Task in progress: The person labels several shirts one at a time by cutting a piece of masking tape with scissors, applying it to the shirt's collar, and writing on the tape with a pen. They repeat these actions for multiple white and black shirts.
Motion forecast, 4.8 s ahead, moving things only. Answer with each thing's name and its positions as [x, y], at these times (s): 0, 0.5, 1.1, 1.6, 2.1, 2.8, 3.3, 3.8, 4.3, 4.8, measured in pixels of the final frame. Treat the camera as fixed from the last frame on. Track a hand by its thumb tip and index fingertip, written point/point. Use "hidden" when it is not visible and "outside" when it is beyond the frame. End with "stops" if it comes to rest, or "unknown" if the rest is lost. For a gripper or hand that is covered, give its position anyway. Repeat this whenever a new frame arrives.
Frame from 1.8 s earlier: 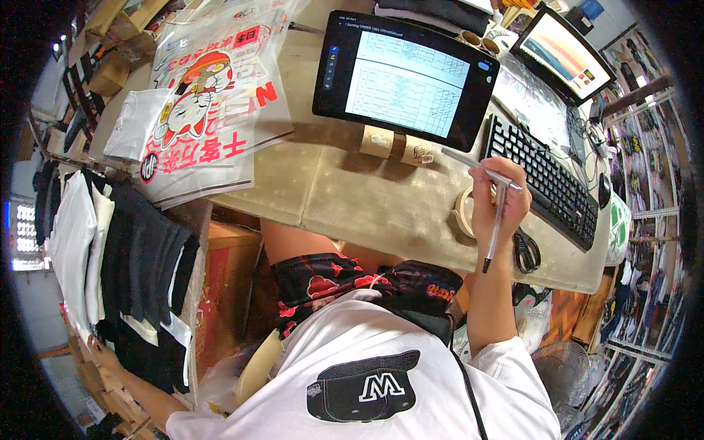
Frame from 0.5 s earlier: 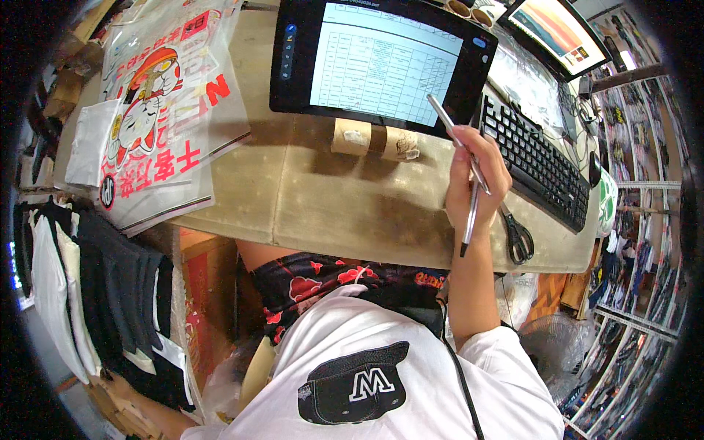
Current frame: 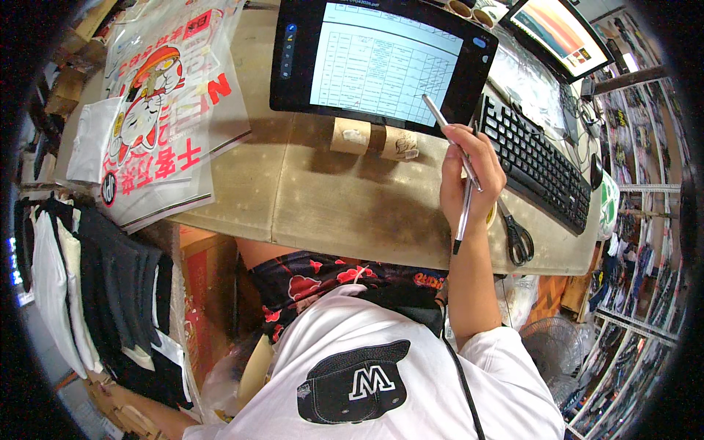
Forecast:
silver stylus: [452, 141] [462, 180] [402, 210] [374, 206] stops
clear ballpoint pen: [463, 216] [473, 256] [410, 256] [453, 278] [469, 297] [521, 279] [505, 316] [460, 349] [496, 313] [517, 284]
masking tape roll: [491, 213] [491, 213] [491, 213] [491, 213] [445, 243] [455, 276] [457, 199] [488, 194] [446, 189] [439, 194]
black-handled scissors: [516, 233] [516, 233] [516, 233] [516, 233] [516, 233] [512, 229] [488, 275] [439, 298] [495, 256] [503, 230]
folded white T-shirt: [95, 141] [95, 141] [101, 130] [83, 148] [247, 191] stops
left hand: [98, 383]/[95, 384] [75, 362]/[65, 348] [112, 143]/[98, 141] [79, 180]/[72, 175] [357, 298]/[343, 242] [426, 296]/[414, 288] [402, 229]/[397, 227] [424, 220]/[428, 222] [428, 222]/[422, 215] [225, 166]/[218, 156]
right hand: [455, 143]/[452, 128] [460, 183]/[462, 174] [404, 240]/[393, 212] [427, 239]/[427, 214] [449, 272]/[445, 262] [518, 252]/[524, 239] [477, 298]/[494, 299] [421, 340]/[445, 326] [494, 283]/[497, 276] [520, 260]/[527, 263]

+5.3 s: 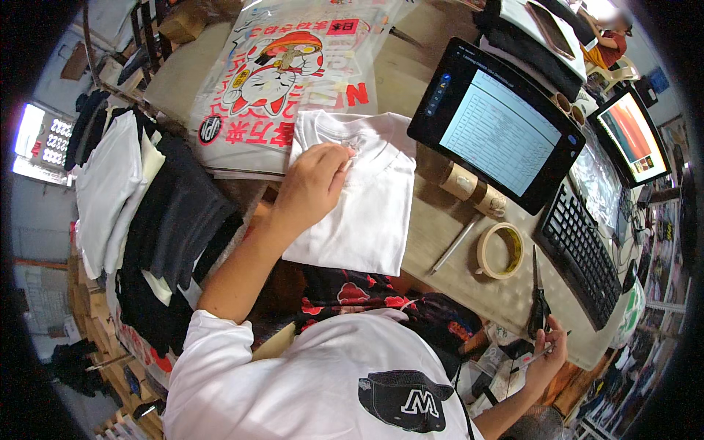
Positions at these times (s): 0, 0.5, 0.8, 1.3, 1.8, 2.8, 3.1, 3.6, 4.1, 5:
clear ballpoint pen: [539, 353] [535, 355] [522, 359] [520, 316] [494, 293] [499, 285] [501, 285] [502, 283] [501, 283] [518, 294]
folded white T-shirt: [354, 195] [349, 193] [348, 192] [351, 208] [444, 287] [446, 280] [445, 280] [445, 279] [446, 281] [455, 279]
small piece of masking tape: [352, 152] hidden hidden hidden hidden [450, 251] stops
left hand: [344, 171]/[351, 152] [343, 122]/[343, 117] [347, 126]/[343, 118] [318, 155]/[317, 150] [460, 253]/[458, 243] [450, 232]/[450, 222] [449, 231]/[450, 223] [449, 231]/[449, 221] [451, 231]/[449, 223] [451, 249]/[459, 244]
right hand: [545, 333]/[548, 340] [541, 329]/[543, 336] [533, 326]/[538, 331] [518, 289]/[525, 287] [483, 266]/[491, 253] [467, 240]/[476, 262] [469, 240]/[474, 259] [470, 240]/[474, 258] [469, 239]/[475, 261] [516, 258]/[510, 243]

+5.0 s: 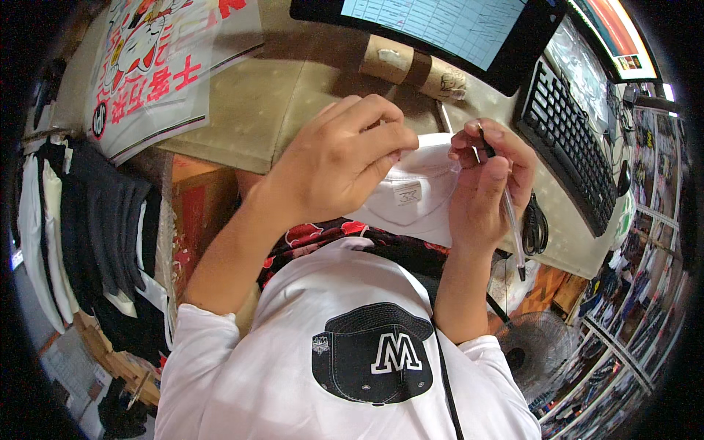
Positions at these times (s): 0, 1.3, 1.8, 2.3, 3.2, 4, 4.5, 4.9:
clear ballpoint pen: [509, 214] [515, 193] [517, 202] [516, 230] [512, 255] [488, 350] [470, 325] [503, 310]
masking tape roll: hidden hidden hidden hidden [516, 177] [541, 159] [541, 177] [529, 183]
black-handled scissors: [533, 221] [533, 221] [533, 221] [533, 221] [533, 221] [484, 288] [467, 253] [526, 248]
folded white T-shirt: [412, 196] [385, 183] [381, 184] [389, 183] [377, 170] stops
left hand: [394, 156]/[404, 146] [195, 204]/[193, 204] [171, 213]/[172, 209] [371, 301]/[357, 290] [498, 215]/[493, 210] [482, 148]/[488, 165] [486, 162]/[479, 176] [499, 193]/[488, 199]
right hand: [498, 158]/[484, 136] [515, 148]/[492, 123] [514, 150]/[491, 125] [533, 165]/[505, 137] [506, 209]/[521, 202] [464, 333]/[483, 315] [438, 284]/[465, 289] [507, 269]/[516, 274]

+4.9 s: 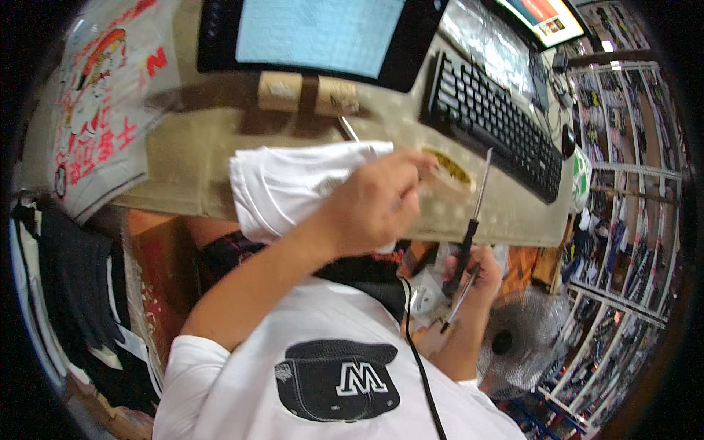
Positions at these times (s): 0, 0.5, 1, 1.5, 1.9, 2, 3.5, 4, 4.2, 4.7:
clear ballpoint pen: [460, 299] [425, 282] [369, 245] [370, 252] [387, 200] [388, 190] [386, 186] [388, 187] [386, 187] [388, 181]
masking tape roll: [448, 170] [431, 186] stops
black-handled scissors: [470, 234] [478, 200] stops
folded white T-shirt: [295, 187] [295, 187] [318, 203] stops
small piece of masking tape: hidden [382, 182] hidden hidden hidden hidden [307, 176] stops
left hand: [412, 188]/[404, 196] [370, 179]/[373, 179] [307, 175]/[297, 167] [309, 170]/[293, 153] [310, 168]/[297, 154] [309, 167]/[296, 151] [300, 163]/[289, 149] [298, 166]/[286, 152] stops
right hand: [454, 259]/[464, 261] [424, 220]/[439, 220] [348, 213]/[363, 217] [342, 221]/[357, 204] [370, 160]/[334, 148] [367, 151]/[340, 145] [327, 154]/[343, 174] stops

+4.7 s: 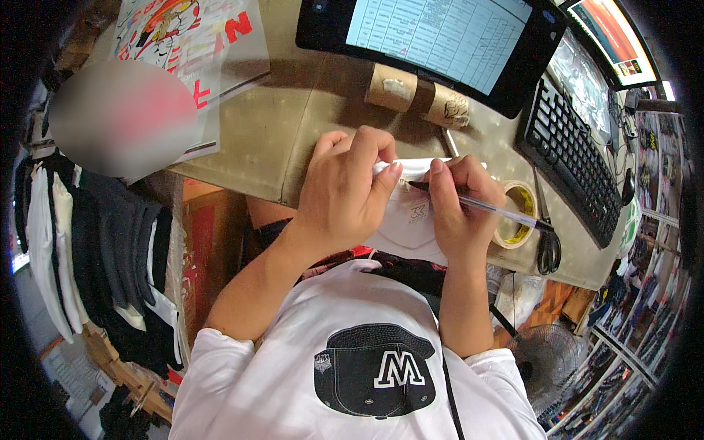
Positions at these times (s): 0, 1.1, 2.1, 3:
clear ballpoint pen: [482, 206] [488, 201] [489, 197] [549, 197]
folded white T-shirt: [411, 218] [412, 217] [412, 218] [430, 222]
left hand: [391, 168]/[379, 150] [392, 168]/[380, 152] [392, 166]/[379, 150] [385, 188]/[375, 178]
right hand: [430, 162]/[442, 190] [437, 157]/[447, 188] [442, 154]/[448, 185] [533, 144]/[507, 143]

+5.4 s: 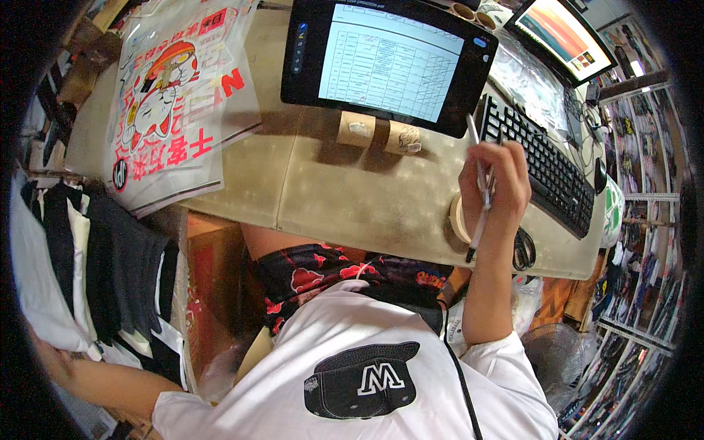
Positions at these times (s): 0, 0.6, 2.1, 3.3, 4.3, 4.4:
silver stylus: [479, 159] [415, 197] stops
clear ballpoint pen: [481, 225] [493, 274] [466, 315] [493, 350] [490, 341] [494, 335]
masking tape roll: [464, 218] [476, 217] [436, 254] [478, 200] [483, 193] [477, 193]
black-handled scissors: [523, 246] [523, 246] [523, 246] [490, 293] [508, 282] [510, 274]
right hand: [470, 164]/[470, 152] [484, 253]/[483, 240] [437, 292]/[440, 282] [462, 334]/[475, 319] [480, 298]/[491, 306] [489, 291]/[498, 302]

